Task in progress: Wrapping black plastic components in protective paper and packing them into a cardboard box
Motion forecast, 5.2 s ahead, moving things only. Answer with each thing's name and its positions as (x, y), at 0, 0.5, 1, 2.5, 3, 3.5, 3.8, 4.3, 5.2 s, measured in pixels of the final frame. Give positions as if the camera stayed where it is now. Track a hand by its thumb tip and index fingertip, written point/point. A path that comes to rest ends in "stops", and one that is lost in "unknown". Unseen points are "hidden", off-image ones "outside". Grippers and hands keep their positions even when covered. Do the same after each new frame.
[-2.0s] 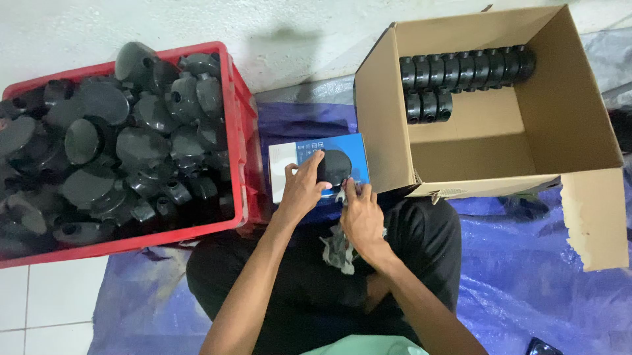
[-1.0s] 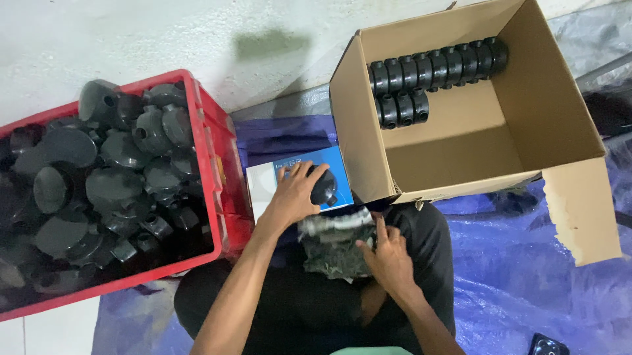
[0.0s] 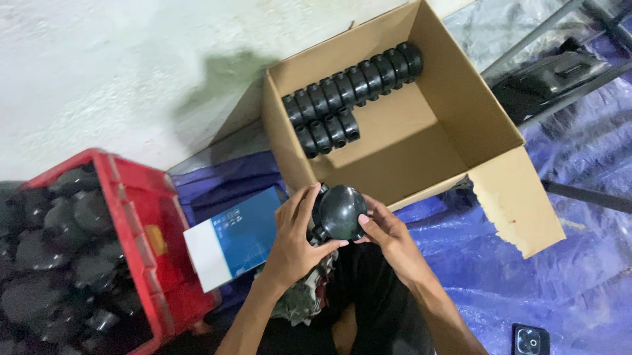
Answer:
black round plastic junction box: (341, 212) (380, 131) (382, 108) (369, 119) stops
left hand: (344, 240)/(319, 183) (376, 159)/(362, 108) (356, 126)/(356, 86) (356, 139)/(354, 110) (354, 134)/(347, 103) (345, 151)/(339, 101) (338, 145)/(329, 109) (347, 143)/(342, 103) (351, 139)/(348, 107)
right hand: (361, 217)/(355, 197) (395, 132)/(390, 126) (391, 108)/(396, 101) (363, 104)/(368, 103) (360, 114)/(363, 105) (353, 118)/(367, 107) (359, 132)/(367, 104) (359, 118)/(367, 109) (362, 111)/(365, 105)

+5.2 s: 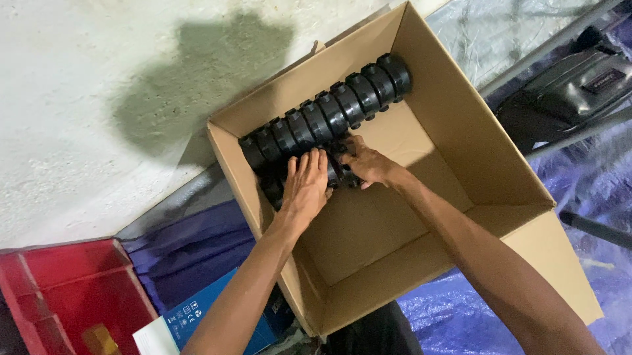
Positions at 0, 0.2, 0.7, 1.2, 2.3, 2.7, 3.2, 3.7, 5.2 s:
black round plastic junction box: (348, 164) (348, 163) (342, 161) (339, 160) (344, 158) (344, 158) (308, 240) stops
left hand: (329, 191)/(322, 153) (328, 191)/(322, 152) (329, 187)/(318, 149) (329, 187)/(318, 145) (330, 187)/(321, 150) (328, 190)/(313, 147) (292, 261)/(281, 228) outside outside
right hand: (339, 157)/(344, 144) (348, 156)/(353, 145) (333, 157)/(345, 141) (336, 167)/(345, 140) (338, 152)/(348, 158) (337, 161)/(349, 150) (342, 237)/(352, 193) outside/(171, 342) outside

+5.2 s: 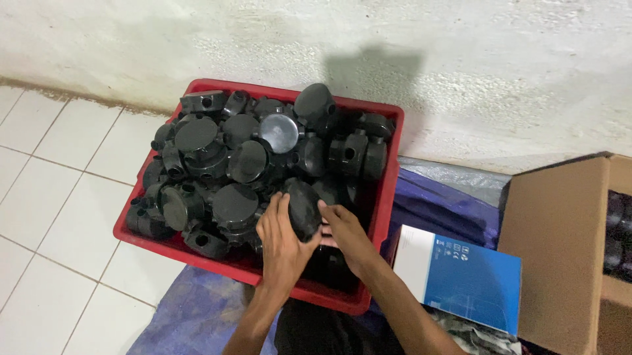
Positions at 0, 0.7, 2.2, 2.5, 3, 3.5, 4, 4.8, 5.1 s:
crumpled grey-white rag: (479, 337) (479, 337) outside outside outside outside outside outside outside
black round plastic junction box: (301, 208) (466, 316) (474, 301) (474, 301) (474, 301) (474, 301) (474, 301) (460, 287) (458, 286)
left hand: (318, 228)/(288, 195) (456, 346)/(440, 278) outside outside outside outside outside (458, 312)/(449, 271) (454, 310)/(448, 271)
right hand: (316, 199)/(316, 207) (482, 316)/(474, 304) outside outside/(505, 348) outside outside outside (478, 325)/(475, 306) (462, 312)/(472, 294)

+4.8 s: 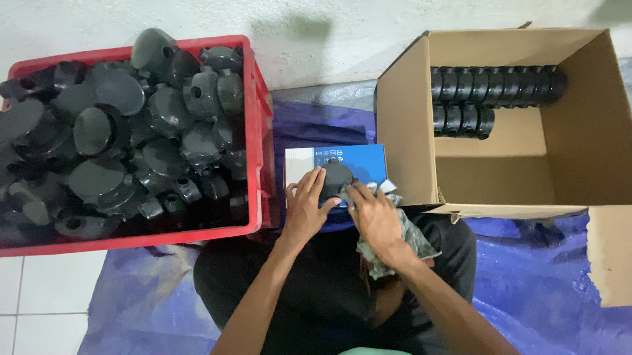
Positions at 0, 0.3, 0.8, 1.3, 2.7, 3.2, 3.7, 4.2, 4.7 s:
right hand: (352, 204)/(346, 190) (340, 200)/(343, 182) (346, 196)/(340, 181) (351, 198)/(343, 187) (352, 192)/(345, 179) (351, 200)/(342, 185) (354, 205)/(346, 191) (354, 216)/(342, 200) (346, 214)/(334, 200)

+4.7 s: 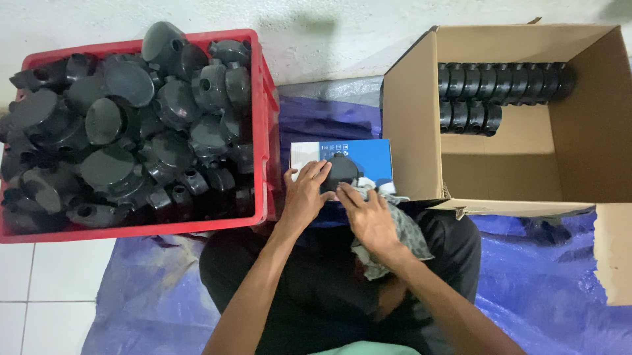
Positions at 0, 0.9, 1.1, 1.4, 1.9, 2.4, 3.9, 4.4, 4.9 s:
crumpled grey-white rag: (391, 229) (385, 227) (394, 229) (387, 225) (388, 227) (389, 219) (393, 210) (394, 215) (392, 222)
left hand: (338, 198)/(331, 166) (332, 195)/(331, 167) (338, 201)/(331, 167) (335, 200)/(331, 167) (338, 202)/(331, 167) (341, 197)/(337, 178) (340, 195)/(327, 165) stops
right hand: (351, 207)/(339, 193) (342, 205)/(330, 196) (354, 208)/(340, 200) (346, 203)/(333, 195) (350, 206)/(336, 195) (356, 195)/(343, 184) (350, 189)/(337, 179) (359, 187)/(350, 176) (364, 198)/(353, 181)

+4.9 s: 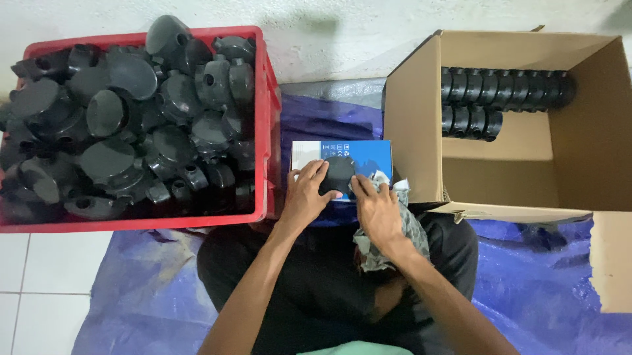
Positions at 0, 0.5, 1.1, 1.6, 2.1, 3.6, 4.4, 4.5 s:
crumpled grey-white rag: (391, 223) (397, 225) (401, 221) (396, 220) (399, 222) (381, 224) (383, 208) (383, 216)
left hand: (341, 194)/(328, 164) (338, 196)/(328, 164) (335, 200)/(334, 164) (328, 199)/(335, 168) (323, 193)/(340, 171) (338, 195)/(332, 168) (338, 196)/(327, 160) (337, 195)/(327, 160)
right hand: (364, 198)/(353, 181) (360, 204)/(346, 193) (369, 192)/(355, 180) (362, 195)/(347, 181) (364, 199)/(351, 185) (347, 201)/(333, 189) (350, 179)/(339, 165) (347, 191)/(337, 173)

